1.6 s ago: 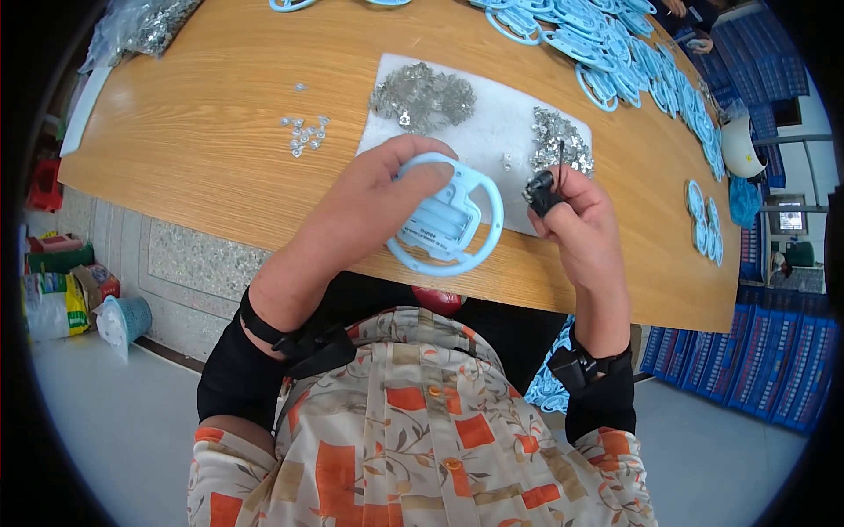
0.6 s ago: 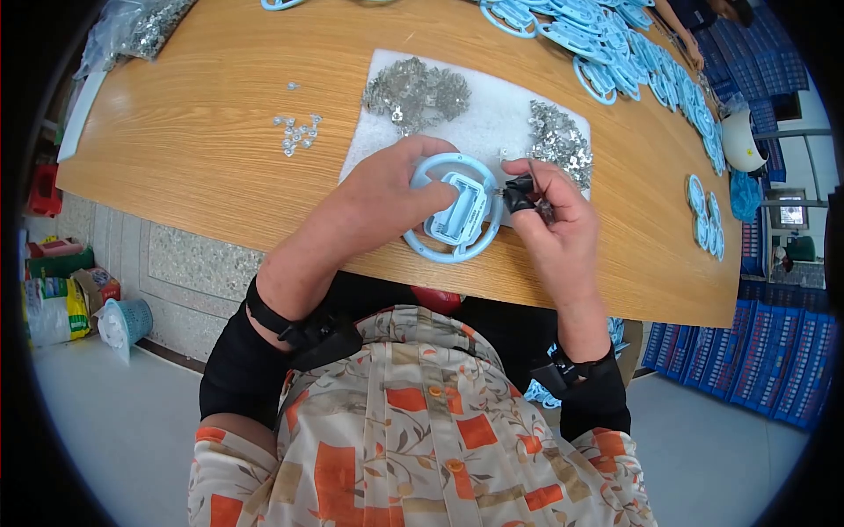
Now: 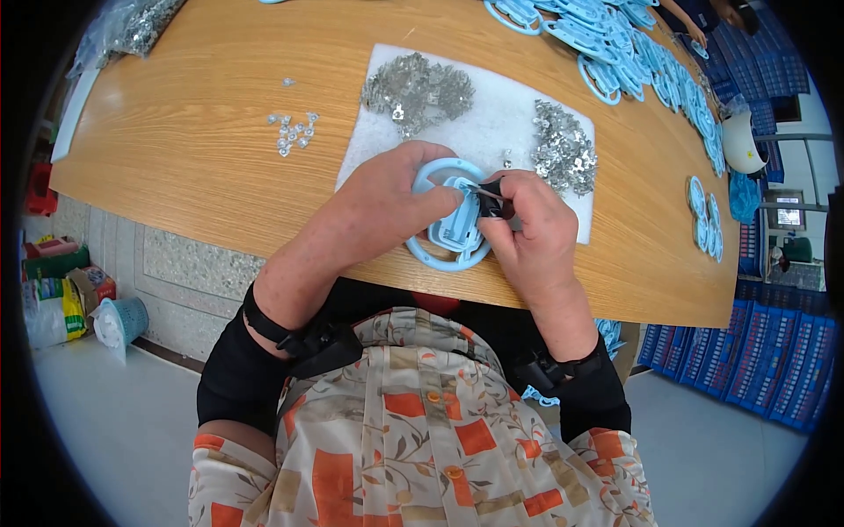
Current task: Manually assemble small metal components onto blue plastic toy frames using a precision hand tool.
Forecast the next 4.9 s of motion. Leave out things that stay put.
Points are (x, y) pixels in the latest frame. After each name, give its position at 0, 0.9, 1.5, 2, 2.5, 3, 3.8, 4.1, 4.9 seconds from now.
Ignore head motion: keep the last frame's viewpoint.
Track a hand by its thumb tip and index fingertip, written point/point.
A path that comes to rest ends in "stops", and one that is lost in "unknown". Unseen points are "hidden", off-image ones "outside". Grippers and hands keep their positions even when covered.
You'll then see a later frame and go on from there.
light blue plastic steering-wheel frame: (451, 215) (459, 243) (423, 234) (386, 279) (334, 284) (344, 279) (332, 249) (347, 255) (432, 183)
thin metal hand tool: (492, 195) (531, 205) (506, 194) (410, 142) (320, 118) (309, 80) (332, 85) (387, 106) (549, 159)
small metal contact plate: (287, 82) (287, 82) (287, 82) (287, 82) (287, 82) (292, 97) (304, 134) (347, 145) hidden
left hand: (447, 197)/(448, 165) (454, 221)/(469, 182) (425, 188)/(465, 226) (371, 260)/(398, 214) (322, 265)/(351, 219) (335, 250)/(370, 212) (278, 146)/(334, 144) (346, 162)/(367, 170) (431, 163)/(432, 125)
right hand: (488, 214)/(501, 195) (506, 224)/(490, 220) (464, 216)/(472, 199) (401, 157)/(385, 129) (344, 125)/(340, 116) (327, 84)/(318, 74) (328, 133)/(323, 123) (374, 154)/(363, 135) (523, 194)/(511, 169)

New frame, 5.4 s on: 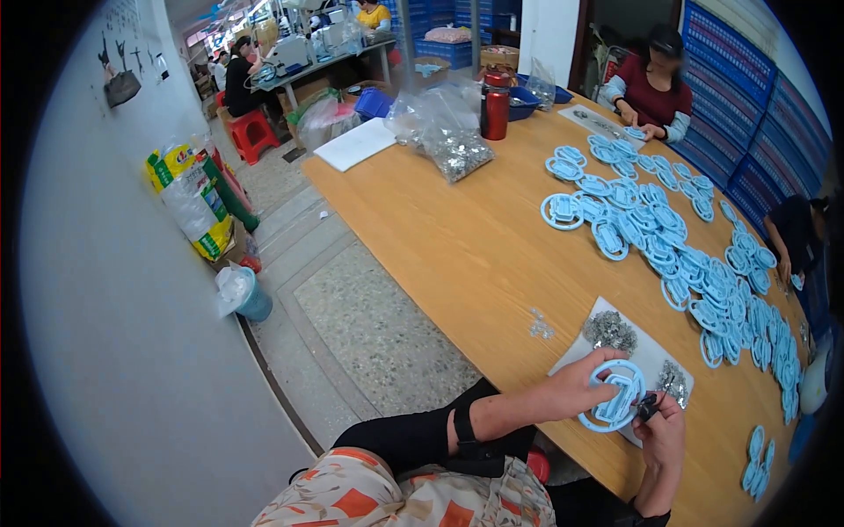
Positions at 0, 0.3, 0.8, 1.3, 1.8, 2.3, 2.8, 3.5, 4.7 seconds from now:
light blue plastic steering-wheel frame: (612, 395) (622, 383) (599, 403) (594, 407) (594, 406) (595, 407) (595, 407) (595, 408) (614, 420)
thin metal hand tool: (663, 397) (659, 401) (652, 407) (623, 402) (611, 398) (609, 404) (613, 404) (614, 404) (655, 417)
small metal contact plate: hidden hidden (628, 403) (611, 394) hidden hidden hidden hidden hidden
left hand: (617, 390)/(624, 360) (619, 383)/(628, 347) (601, 402)/(612, 377) (594, 402)/(602, 381) (598, 401)/(606, 383) (598, 403)/(606, 383) (598, 402)/(606, 384) (599, 400)/(606, 384) (615, 409)/(626, 391)
right hand: (642, 405)/(642, 402) (662, 416)/(662, 413) (632, 418)/(637, 415) (619, 412)/(623, 403) (610, 409)/(615, 401) (607, 420)/(614, 398) (617, 424)/(618, 404) (621, 420)/(621, 407) (643, 426)/(638, 417)

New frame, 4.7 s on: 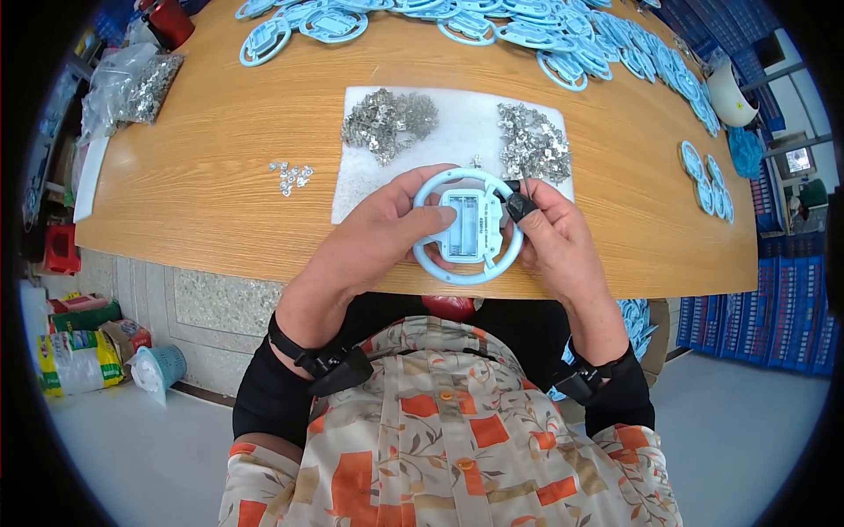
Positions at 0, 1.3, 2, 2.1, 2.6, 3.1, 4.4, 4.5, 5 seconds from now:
light blue plastic steering-wheel frame: (467, 225) (428, 219) (470, 204) (510, 206) hidden hidden hidden hidden hidden
thin metal hand tool: (526, 188) (508, 190) (569, 183) (603, 199) hidden hidden (560, 219) stops
left hand: (449, 216)/(459, 176) (442, 215)/(458, 184) (431, 189)/(466, 192) (438, 183)/(478, 192) (491, 239)/(503, 235) (469, 254)/(480, 235) (441, 195)/(461, 171) (445, 197)/(464, 175) (432, 197)/(452, 175)
right hand: (517, 209)/(501, 201) (468, 209)/(469, 179) (526, 202)/(517, 192) (562, 211)/(556, 201) (696, 339)/(698, 334) (571, 78)/(569, 48) (528, 235)/(519, 216) (524, 235)/(517, 223) (520, 232)/(516, 222)

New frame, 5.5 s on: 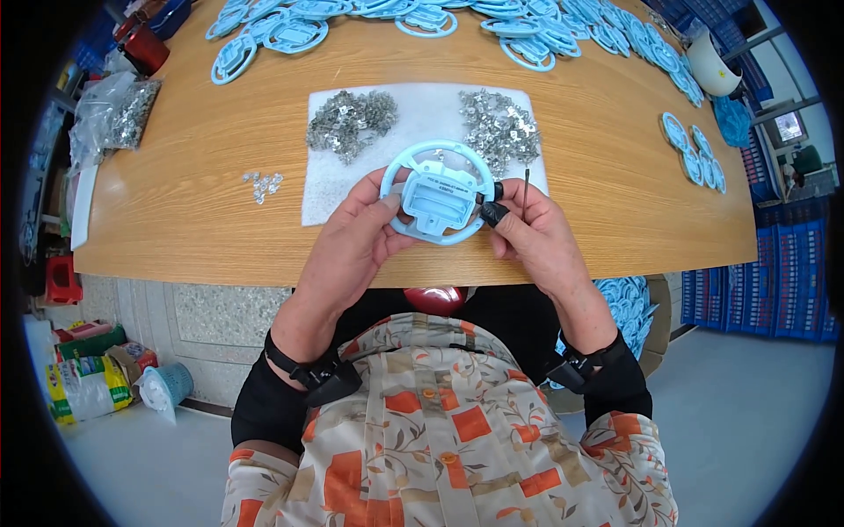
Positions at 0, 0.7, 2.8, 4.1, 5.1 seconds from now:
light blue plastic steering-wheel frame: (438, 194) (454, 245) (420, 222) (422, 225) (428, 224)
thin metal hand tool: (525, 192) (518, 212) (465, 187) (456, 204) (462, 172)
left hand: (392, 191)/(412, 168) (434, 206)/(440, 181) (401, 174)/(416, 170) (403, 181)/(416, 175) (400, 174)/(423, 164)
right hand: (489, 215)/(483, 203) (499, 228)/(489, 220) (457, 207)/(458, 186) (476, 216)/(457, 199) (472, 199)/(463, 179)

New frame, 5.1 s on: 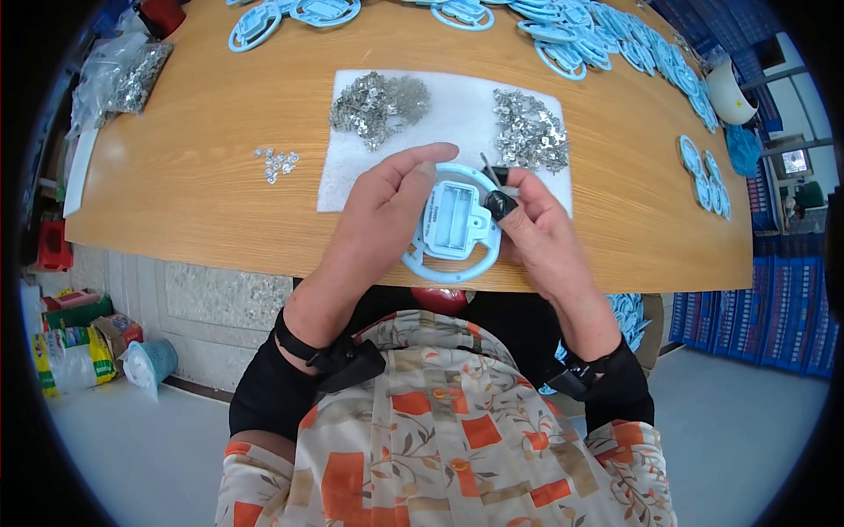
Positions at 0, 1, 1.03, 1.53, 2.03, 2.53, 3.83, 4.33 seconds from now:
light blue plastic steering-wheel frame: (451, 223) (418, 203) (418, 204) (451, 212) (440, 216) (440, 218) (400, 195) (402, 202)
thin metal hand tool: (492, 173) (486, 203) (483, 207) (528, 156) (470, 207) (470, 208) (447, 205) (436, 203)
left hand: (429, 167)/(452, 159) (430, 176)/(463, 160) (430, 175)/(461, 160) (422, 182)/(442, 160) (430, 197)/(424, 172) (425, 201)/(420, 174) (407, 170)/(439, 152) (414, 176)/(451, 163)
right hand: (499, 202)/(491, 180) (471, 225)/(478, 186) (468, 228)/(474, 188) (534, 191)/(523, 177) (492, 225)/(479, 204) (494, 229)/(483, 209) (458, 232)/(453, 200) (466, 232)/(452, 207)

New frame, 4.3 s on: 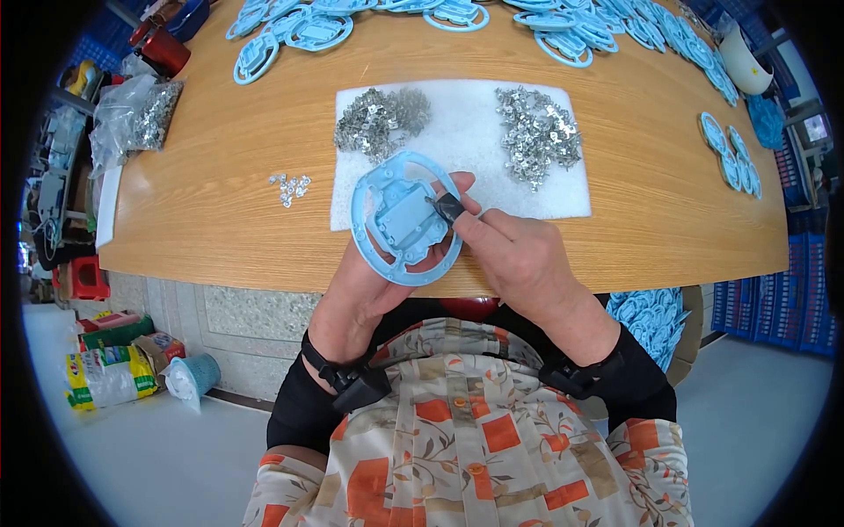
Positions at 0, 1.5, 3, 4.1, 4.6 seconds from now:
light blue plastic steering-wheel frame: (406, 217) (403, 255) (421, 233) (425, 222) (426, 219)
thin metal hand tool: (444, 213) (416, 139) (460, 124) (459, 187) (491, 184)
left hand: (413, 191)/(453, 173) (389, 206)/(411, 204) (422, 184)/(431, 185) (407, 173)/(422, 175) (405, 171)/(423, 171)
right hand: (478, 239)/(459, 216) (428, 154)/(425, 136) (468, 174)/(471, 172) (464, 204)/(453, 182) (477, 192)/(472, 167)

